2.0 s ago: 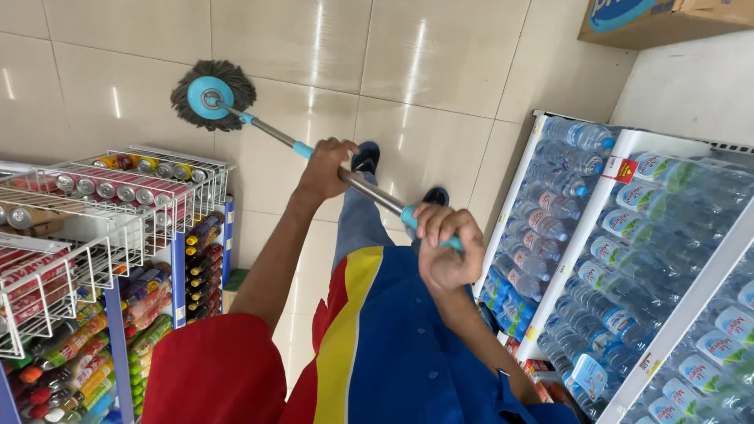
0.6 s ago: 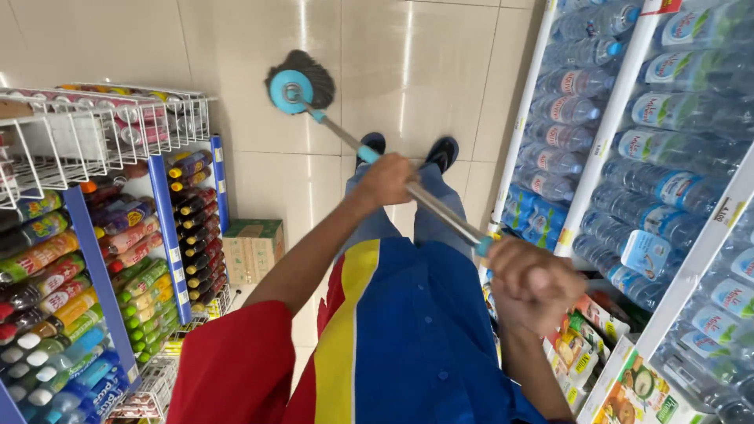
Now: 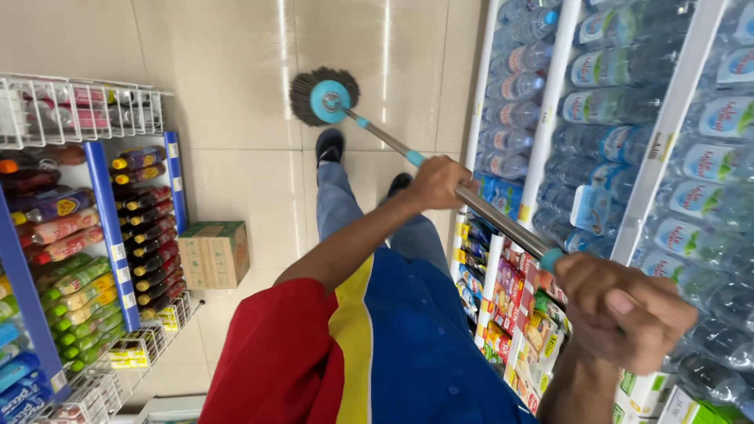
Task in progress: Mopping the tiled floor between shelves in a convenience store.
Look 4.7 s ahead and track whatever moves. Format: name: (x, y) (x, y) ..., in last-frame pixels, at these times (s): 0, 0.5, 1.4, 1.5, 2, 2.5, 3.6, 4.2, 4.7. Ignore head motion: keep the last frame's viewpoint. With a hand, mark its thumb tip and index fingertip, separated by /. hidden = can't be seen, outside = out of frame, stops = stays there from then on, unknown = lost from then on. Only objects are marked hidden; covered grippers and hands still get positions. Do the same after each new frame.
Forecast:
turquoise spin mop with steel handle: (415, 158) (455, 221) (346, 309) (399, 328) (446, 359) (282, 379) outside outside outside
left hand: (465, 196)/(465, 194) (492, 260)/(478, 254) (411, 293)/(392, 301) (465, 322)/(435, 324) (482, 369)/(480, 369) (332, 367)/(318, 365) outside outside outside
right hand: (612, 306)/(615, 325) (582, 417)/outside outside outside outside outside outside outside outside

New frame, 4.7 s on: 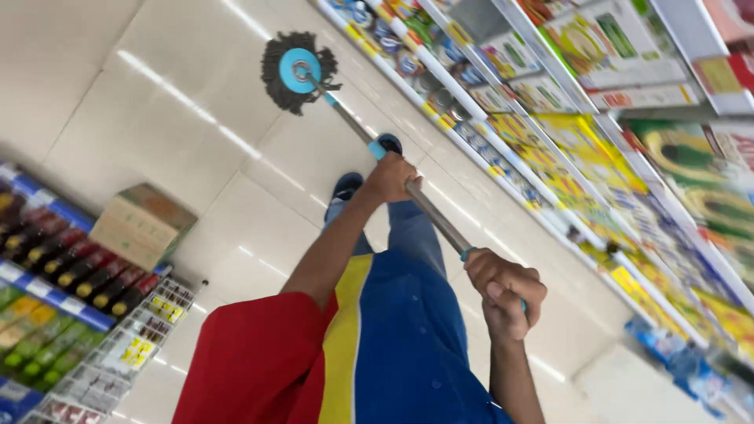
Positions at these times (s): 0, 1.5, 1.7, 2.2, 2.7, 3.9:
turquoise spin mop with steel handle: (377, 150) (358, 234) (384, 285) outside outside outside
left hand: (419, 181)/(403, 183) (362, 243)/(369, 240) (391, 284)/(394, 286) outside outside outside
right hand: (490, 294)/(493, 307) (422, 367)/(417, 384) outside outside outside outside

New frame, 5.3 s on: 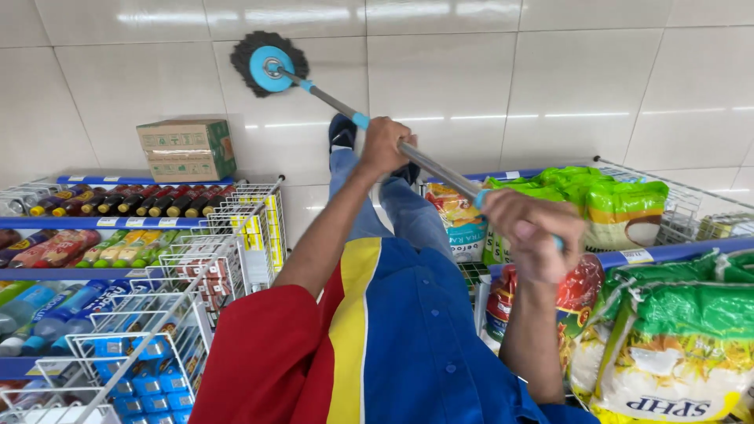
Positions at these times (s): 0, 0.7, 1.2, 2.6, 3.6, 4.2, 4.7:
turquoise spin mop with steel handle: (360, 120) (463, 213) (286, 268) (364, 410) outside outside outside
left hand: (417, 138)/(403, 149) (501, 240)/(490, 241) (343, 258)/(326, 269) (403, 374)/(393, 378) outside outside outside
right hand: (505, 237)/(509, 252) (537, 415)/(535, 416) (367, 417)/(378, 417) outside outside outside outside

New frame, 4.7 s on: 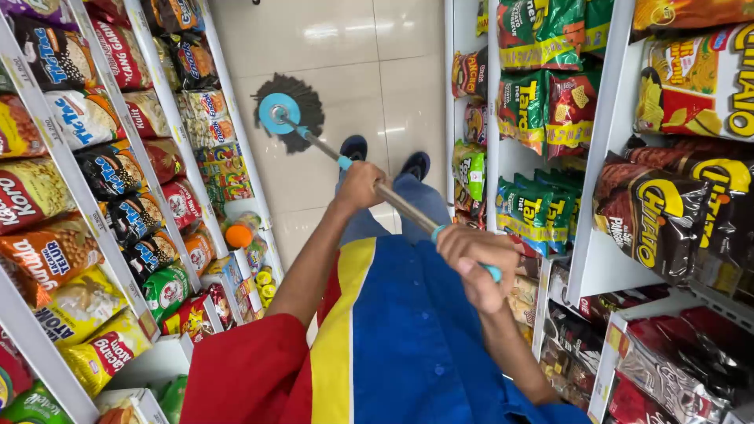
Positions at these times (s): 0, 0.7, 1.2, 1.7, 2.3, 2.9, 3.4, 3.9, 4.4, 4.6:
turquoise spin mop with steel handle: (344, 163) (484, 246) (377, 324) (503, 393) outside outside outside outside outside outside
left hand: (387, 183)/(371, 192) (504, 256)/(496, 262) (399, 306)/(385, 314) (529, 365)/(509, 372) (435, 410)/(439, 413) (460, 411)/(451, 411) outside outside outside outside
right hand: (457, 265)/(454, 278) (577, 418)/(576, 422) outside outside outside outside outside outside outside outside

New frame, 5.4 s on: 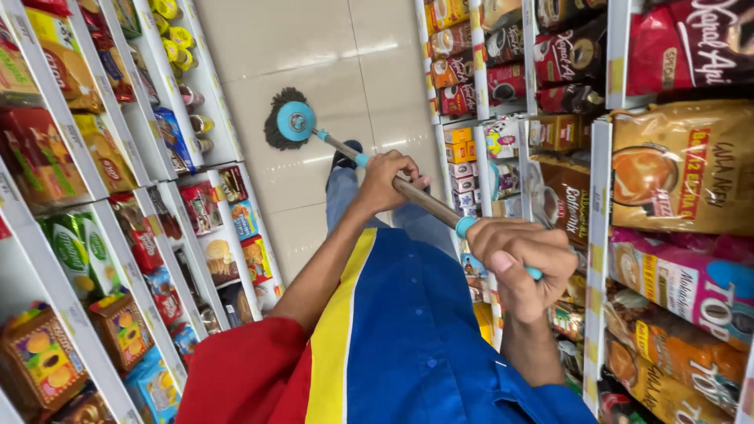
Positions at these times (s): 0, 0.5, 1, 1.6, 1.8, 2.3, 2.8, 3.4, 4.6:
turquoise spin mop with steel handle: (362, 160) (468, 209) (332, 286) (468, 319) (459, 334) (366, 409) outside outside outside
left hand: (428, 183)/(415, 179) (514, 234)/(486, 232) (375, 291)/(365, 292) (506, 314)/(492, 315) (486, 328)/(481, 326) (401, 389)/(393, 384) outside outside outside
right hand: (492, 258)/(503, 285) (580, 359)/(578, 374) (425, 404)/(435, 414) outside outside outside outside outside outside

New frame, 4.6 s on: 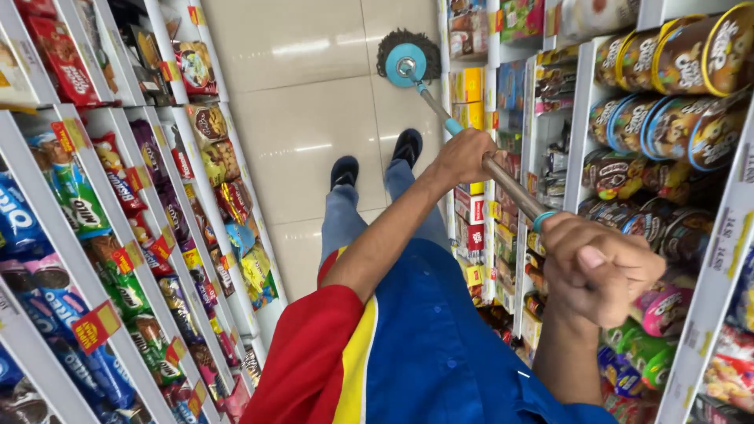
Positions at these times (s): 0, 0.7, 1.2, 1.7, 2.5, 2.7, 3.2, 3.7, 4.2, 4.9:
turquoise spin mop with steel handle: (454, 127) (398, 240) (462, 293) (351, 353) outside outside outside outside outside outside
left hand: (497, 159)/(478, 167) (441, 229)/(445, 226) (490, 289)/(480, 288) (387, 328)/(383, 328) outside/(501, 411) (489, 423)/outside outside outside outside outside
right hand: (581, 258)/(581, 282) (508, 369)/(521, 379) outside outside outside outside outside outside outside outside

